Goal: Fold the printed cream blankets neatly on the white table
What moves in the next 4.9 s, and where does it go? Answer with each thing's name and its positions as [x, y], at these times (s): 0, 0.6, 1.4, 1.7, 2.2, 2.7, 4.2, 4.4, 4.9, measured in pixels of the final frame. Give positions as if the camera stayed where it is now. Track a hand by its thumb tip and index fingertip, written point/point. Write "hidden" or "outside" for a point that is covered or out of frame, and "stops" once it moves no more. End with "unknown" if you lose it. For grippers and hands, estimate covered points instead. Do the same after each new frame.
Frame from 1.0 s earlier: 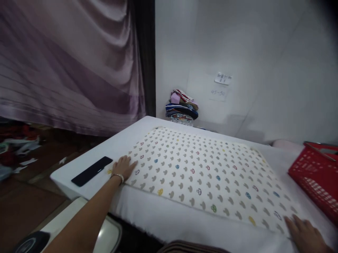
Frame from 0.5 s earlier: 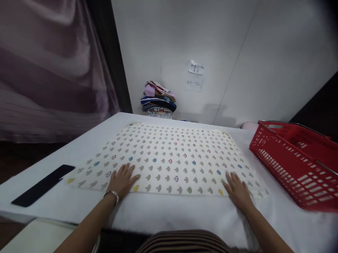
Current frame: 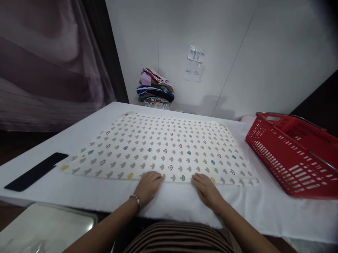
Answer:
left hand: [159, 183]/[165, 181] [167, 176]/[171, 176] [153, 179]/[159, 178] [146, 178]/[153, 176] [142, 177]/[147, 176] [144, 167]/[147, 166] unknown
right hand: [199, 187]/[191, 180] [184, 178]/[182, 176] [232, 183]/[226, 178] [249, 182]/[243, 175] [256, 186]/[250, 181] [241, 174]/[237, 172] [171, 121]/[174, 119] [172, 121]/[175, 119] [162, 120]/[165, 118]

